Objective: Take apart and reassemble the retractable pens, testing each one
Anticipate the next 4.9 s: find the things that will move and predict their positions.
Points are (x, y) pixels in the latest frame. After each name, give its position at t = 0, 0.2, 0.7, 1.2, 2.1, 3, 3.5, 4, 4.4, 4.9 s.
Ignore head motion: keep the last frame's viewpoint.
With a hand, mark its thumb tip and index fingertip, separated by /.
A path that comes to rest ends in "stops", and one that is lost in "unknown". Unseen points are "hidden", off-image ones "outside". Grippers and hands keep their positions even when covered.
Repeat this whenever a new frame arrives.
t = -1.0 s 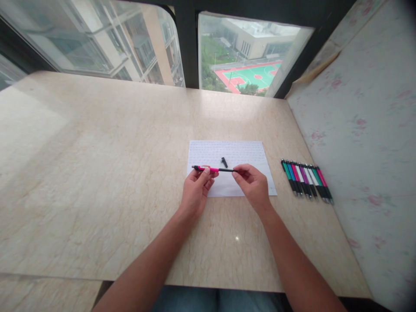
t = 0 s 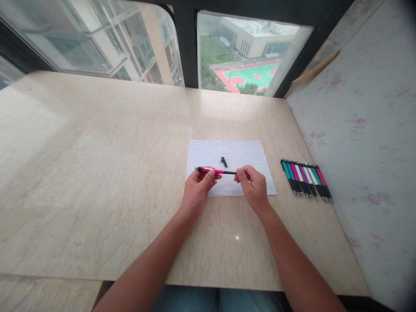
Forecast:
pink retractable pen: (209, 171) (209, 170) (209, 170) (210, 170) (209, 170) (199, 166) (200, 166) (203, 168) (208, 169) (198, 166)
thin black pen tube: (229, 172) (228, 173) (227, 172) (227, 173) (224, 174) (215, 167) (215, 166) (219, 168) hidden hidden
black pen grip sleeve: (224, 162) (224, 162) (224, 162) (224, 162) (224, 162) (228, 160) (234, 167) (230, 168) (223, 169) (212, 166)
left hand: (214, 170)/(213, 170) (213, 169)/(212, 170) (213, 170)/(211, 170) (213, 170)/(212, 170) (212, 169)/(211, 170) (201, 165)/(199, 166) (201, 165)/(199, 166) (205, 166)/(203, 167) (207, 167)/(206, 168) (199, 165)/(197, 166)
right hand: (238, 170)/(236, 181) (238, 171)/(232, 178) (234, 174)/(233, 176) (234, 174)/(232, 181) (231, 175)/(231, 186) (229, 175)/(226, 164) (242, 168)/(238, 165) (237, 171)/(234, 167) (233, 174)/(232, 162) (223, 173)/(217, 163)

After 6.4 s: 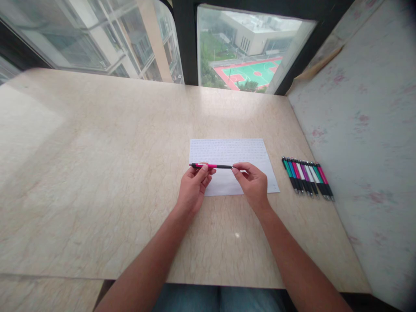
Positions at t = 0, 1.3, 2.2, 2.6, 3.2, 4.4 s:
pink retractable pen: (210, 166) (213, 169) (227, 168) (280, 154) (281, 155) (273, 158)
left hand: (208, 166)/(207, 165) (211, 167)/(210, 167) (222, 173)/(220, 175) (223, 174)/(222, 177) (222, 172)/(222, 176) (224, 179)/(225, 182)
right hand: (234, 170)/(233, 167) (235, 169)/(235, 184) (231, 174)/(228, 170) (276, 157)/(287, 145) (276, 159)/(301, 145) (268, 161)/(289, 145)

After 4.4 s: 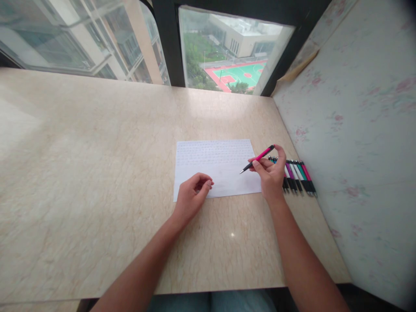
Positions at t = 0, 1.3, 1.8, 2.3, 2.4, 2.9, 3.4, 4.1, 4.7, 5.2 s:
pink retractable pen: (258, 159) (261, 160) (261, 163) (262, 161) (262, 162) (262, 161) (263, 161) (270, 162) (246, 170) (243, 172)
left hand: (211, 183)/(212, 185) (215, 196)/(215, 195) (216, 196)/(218, 192) (216, 196)/(219, 191) (216, 196)/(219, 191) (216, 196)/(218, 191) (216, 196)/(218, 191) (215, 196)/(218, 191) (215, 195)/(218, 186) (215, 196)/(218, 185)
right hand: (254, 162)/(273, 146) (249, 152)/(248, 164) (248, 156)/(251, 168) (250, 156)/(253, 169) (251, 156)/(253, 169) (250, 156)/(252, 168) (250, 156)/(252, 168) (259, 152)/(251, 160) (240, 167)/(250, 149) (236, 170)/(246, 151)

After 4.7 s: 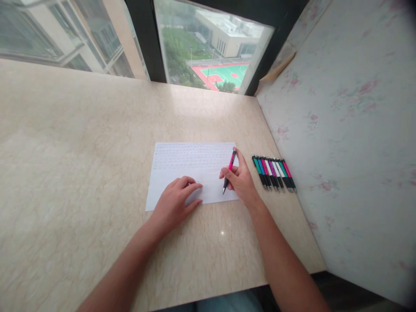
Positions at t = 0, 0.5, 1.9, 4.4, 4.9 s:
pink retractable pen: (229, 171) (226, 173) (254, 166) (258, 181) (256, 173)
right hand: (223, 167)/(234, 149) (218, 171)/(230, 151) (253, 166)/(253, 167) (240, 228)/(243, 240) (257, 177)/(275, 168)

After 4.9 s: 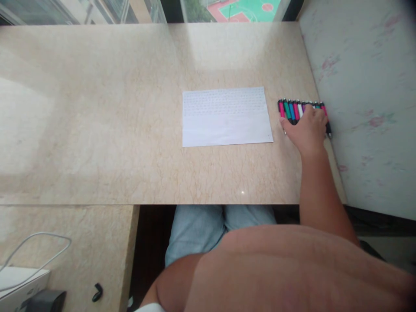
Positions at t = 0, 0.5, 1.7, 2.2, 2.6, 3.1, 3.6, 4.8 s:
bunch of colored pens: (304, 114) (299, 110) (311, 107) (310, 120) (200, 134) (139, 136) (141, 129) (144, 129)
right hand: (283, 120)/(306, 109) (282, 119)/(304, 108) (308, 114)/(318, 109) (299, 124)/(305, 123) (190, 137)/(195, 139) (139, 134)/(143, 135) (151, 128)/(153, 127) (229, 113)/(225, 108)

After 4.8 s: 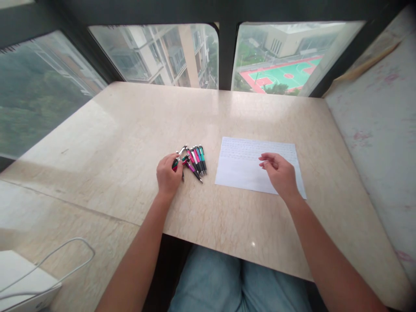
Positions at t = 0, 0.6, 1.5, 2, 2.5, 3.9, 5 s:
green retractable pen: (203, 159) (203, 159) (203, 159) (203, 159) (203, 155) (236, 167) (234, 164)
left hand: (181, 162)/(181, 157) (252, 182)/(252, 188) (260, 185)/(255, 195) (260, 187)/(255, 197) (206, 162)/(202, 160) (250, 167)/(248, 168) (246, 164)/(244, 167)
right hand: (265, 162)/(261, 157) (275, 176)/(277, 190) (261, 183)/(267, 196) (262, 186)/(267, 199) (259, 187)/(267, 199) (261, 163)/(260, 180) (261, 167)/(256, 176)

